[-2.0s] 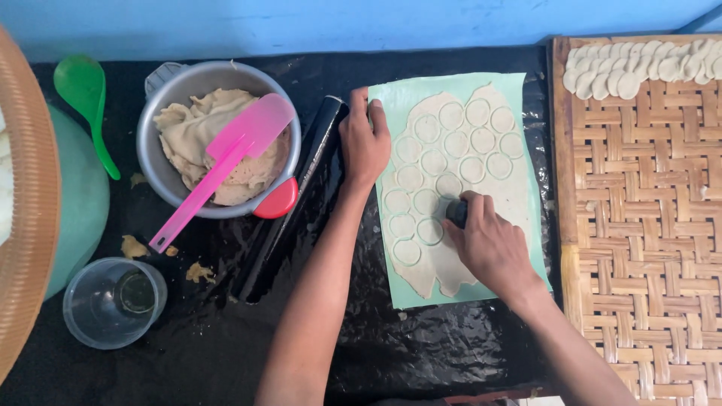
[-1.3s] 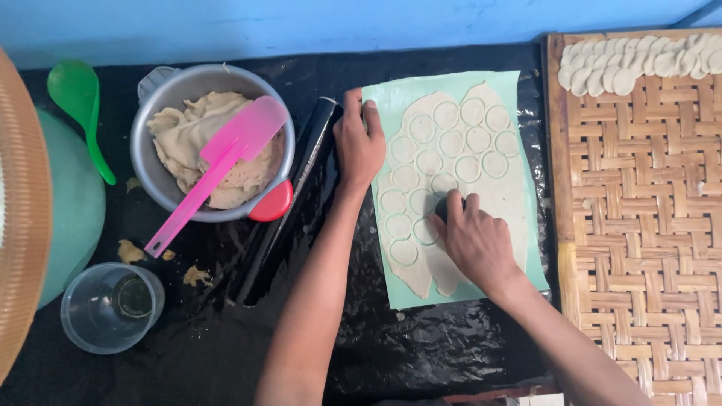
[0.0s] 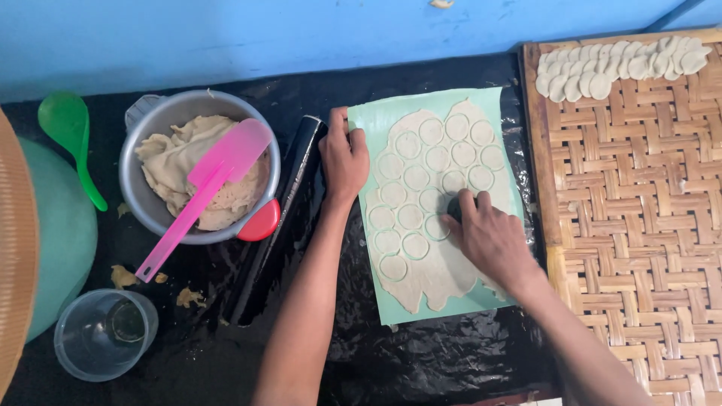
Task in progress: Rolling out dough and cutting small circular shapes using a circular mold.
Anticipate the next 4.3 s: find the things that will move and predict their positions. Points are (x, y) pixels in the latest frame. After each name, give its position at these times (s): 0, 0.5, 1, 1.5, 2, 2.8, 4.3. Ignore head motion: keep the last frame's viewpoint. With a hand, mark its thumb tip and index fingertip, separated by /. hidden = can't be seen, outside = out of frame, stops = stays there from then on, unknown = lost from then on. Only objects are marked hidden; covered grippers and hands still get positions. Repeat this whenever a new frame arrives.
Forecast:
small dark circular mold: (456, 208) (456, 204) (500, 203) (494, 204) (493, 204) (461, 270) (428, 220)
green mat with rolled dough: (437, 204) (437, 204) (437, 204) (437, 204) (437, 204) (433, 157) (430, 164)
small dough round: (390, 166) (390, 166) (390, 166) (390, 166) (390, 166) (389, 119) (388, 122)
small dough round: (407, 145) (407, 145) (407, 145) (407, 145) (407, 145) (407, 99) (408, 103)
small dough round: (431, 132) (431, 132) (431, 132) (431, 132) (431, 132) (430, 87) (432, 93)
small dough round: (457, 127) (457, 127) (457, 127) (457, 127) (457, 127) (453, 86) (456, 93)
left hand: (355, 126)/(354, 115) (356, 126)/(356, 111) (364, 121)/(358, 96) (367, 123)/(361, 99) (366, 124)/(358, 98) stops
right hand: (445, 212)/(473, 202) (444, 210)/(471, 199) (489, 210)/(514, 191) (477, 204)/(509, 204) (483, 204)/(510, 203) (453, 279)/(468, 258) (418, 229)/(440, 208)

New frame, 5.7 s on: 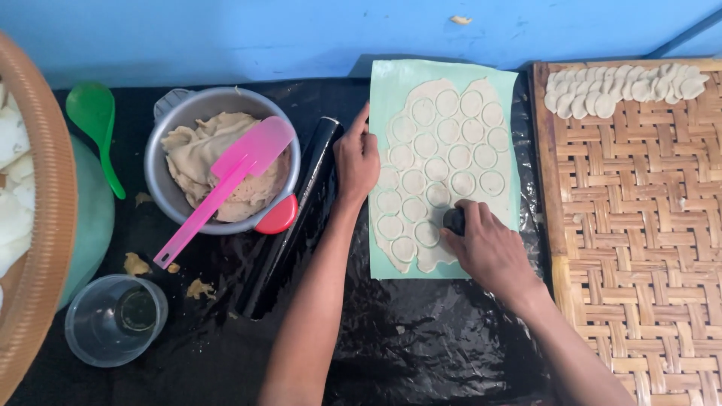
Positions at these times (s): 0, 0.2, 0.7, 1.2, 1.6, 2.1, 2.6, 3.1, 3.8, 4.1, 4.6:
small dark circular mold: (453, 221) (447, 218) (446, 216) (476, 210) (473, 212) (470, 210) (522, 208) (500, 212) (518, 221) (496, 240) (490, 234)
right hand: (444, 230)/(466, 208) (435, 227)/(461, 208) (433, 225)/(460, 214) (460, 217)/(484, 205) (458, 221)/(486, 206) (458, 214)/(488, 209) (507, 213)/(534, 198) (482, 215)/(510, 206) (505, 226)/(528, 212) (483, 248)/(508, 227) (476, 241)/(504, 231)

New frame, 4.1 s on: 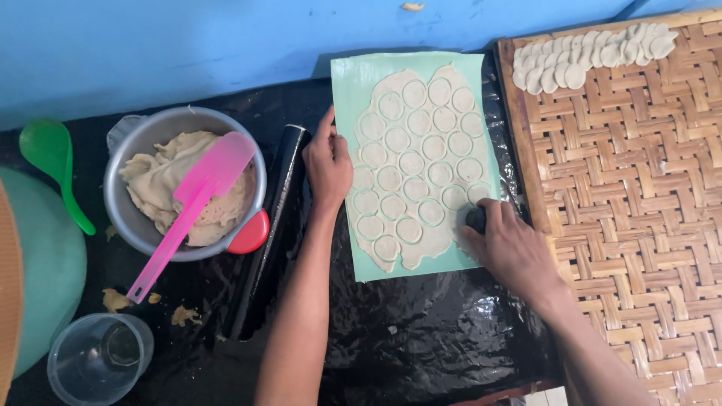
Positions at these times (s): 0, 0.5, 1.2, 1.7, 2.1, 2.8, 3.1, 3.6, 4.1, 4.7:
small dark circular mold: (476, 220) (469, 216) (461, 229) (447, 229) (447, 225) (424, 245) (423, 245) (496, 133) hidden hidden
pink plastic spatula: (197, 204) (197, 204) (197, 204) (197, 204) (197, 204) (197, 204) (197, 204) (197, 204) (197, 204) (252, 173)
green mat with rolled dough: (419, 164) (419, 164) (419, 164) (419, 164) (419, 164) (419, 164) (419, 164) (426, 195) (430, 210) (442, 211)
small dough round: (371, 125) (371, 125) (371, 125) (371, 125) (371, 125) (371, 125) (371, 125) (371, 166) (377, 170) (385, 176)
small dough round: (390, 106) (390, 106) (390, 106) (390, 106) (390, 106) (390, 106) (390, 106) (381, 140) (390, 146) (400, 153)
small dough round: (414, 94) (414, 94) (414, 94) (414, 94) (414, 94) (414, 94) (414, 94) (402, 122) (387, 145) (421, 138)
small dough round: (440, 91) (440, 91) (440, 91) (440, 91) (440, 91) (440, 91) (440, 91) (425, 113) (410, 131) (444, 131)
left hand: (337, 137)/(334, 103) (336, 137)/(332, 103) (336, 139)/(332, 106) (335, 139)/(333, 106) (335, 138)/(332, 105) (334, 140)/(331, 108) (333, 141)/(329, 108) (341, 183)/(331, 152) (345, 205)/(323, 178) (347, 195)/(341, 173)
right hand: (464, 230)/(486, 205) (457, 224)/(484, 209) (451, 237)/(473, 215) (439, 238)/(462, 219) (439, 234)/(462, 218) (416, 253)/(442, 232) (417, 253)/(439, 231) (484, 132)/(505, 124) (314, 182)/(315, 143) (263, 211)/(260, 201)

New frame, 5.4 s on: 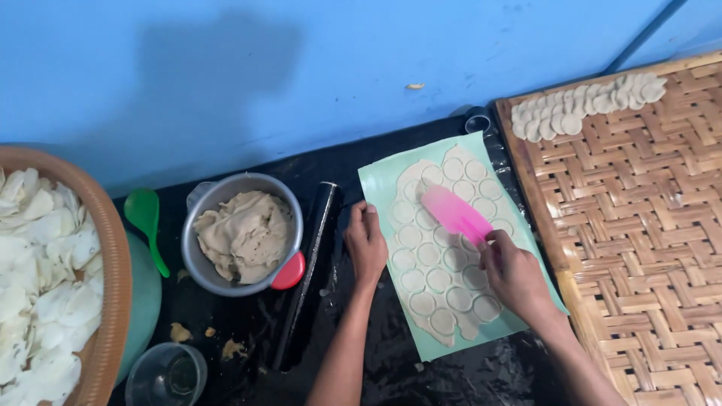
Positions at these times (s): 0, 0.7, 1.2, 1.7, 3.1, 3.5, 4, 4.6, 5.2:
pink plastic spatula: (472, 226) (462, 234) (459, 236) (452, 235) (626, 161) (626, 167) (474, 212) (466, 214) (459, 216)
small dough round: (403, 212) (403, 212) (403, 212) (402, 206) (599, 123) (587, 120) stops
right hand: (481, 248)/(484, 243) (472, 253)/(482, 251) (470, 251)/(478, 251) (464, 249)/(462, 262) (630, 175)/(635, 179) (623, 187)/(634, 190) (482, 232)/(492, 228) (477, 231)/(484, 225) (469, 227)/(470, 247)

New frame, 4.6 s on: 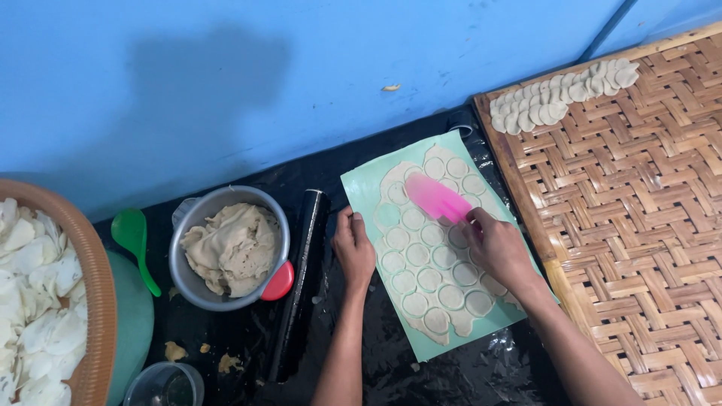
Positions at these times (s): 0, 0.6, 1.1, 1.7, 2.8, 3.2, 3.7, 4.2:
pink plastic spatula: (451, 209) (444, 211) (554, 159) (605, 132) (548, 231) (597, 249) (587, 236) (570, 229)
green mat with rolled dough: (443, 242) (443, 242) (443, 242) (443, 242) (443, 236) (504, 252) (509, 261) (508, 265)
small dough round: (398, 193) (396, 188) (528, 121) (584, 94) (597, 93) stops
small dough round: (414, 176) (414, 176) (414, 176) (414, 176) (430, 168) (506, 175) (507, 184) (507, 191)
small dough round: (434, 168) (434, 168) (434, 168) (434, 168) (456, 158) (532, 171) (527, 181) (530, 186)
left hand: (357, 215)/(359, 206) (357, 215)/(360, 208) (357, 214)/(359, 205) (358, 213)/(361, 204) (358, 208)/(361, 191) (428, 199)/(438, 188) (429, 204)/(444, 203) (436, 212)/(444, 213)
right hand: (462, 224)/(470, 219) (455, 221)/(457, 241) (560, 177)/(546, 188) (606, 146)/(597, 152) (551, 261)/(558, 255) (597, 280)/(610, 275) (589, 264)/(599, 259) (573, 259)/(588, 257)

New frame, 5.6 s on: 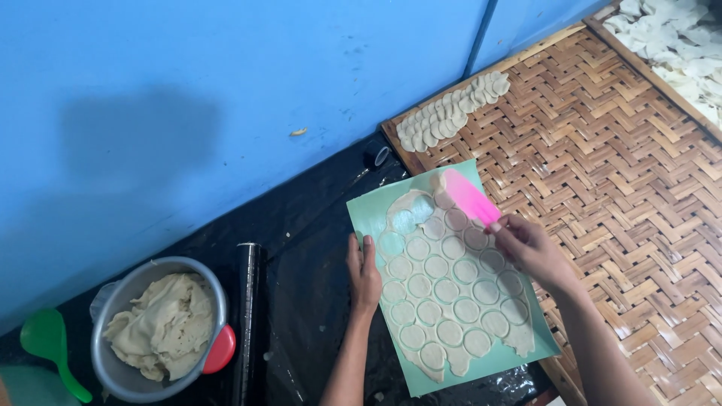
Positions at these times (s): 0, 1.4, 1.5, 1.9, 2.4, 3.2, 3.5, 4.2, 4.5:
pink plastic spatula: (482, 209) (507, 170) (491, 201) (480, 214) (476, 214) (463, 210) (457, 205) (511, 126) (519, 138)
green mat with rolled dough: (447, 274) (429, 268) stops
small dough round: (441, 183) (472, 118) stops
small dough round: (444, 198) (432, 190) (420, 189) (422, 192) (421, 194) (420, 187) (417, 182) (483, 101) (482, 111)
left hand: (366, 240)/(375, 231) (342, 231)/(357, 231) stops
right hand: (496, 229)/(488, 237) (512, 194)/(522, 188) (499, 223)/(508, 216) (486, 235)/(497, 231) (482, 234)/(493, 232) (471, 228)/(476, 231) (473, 223)/(464, 233) (510, 139)/(510, 149) (517, 152)/(521, 157)

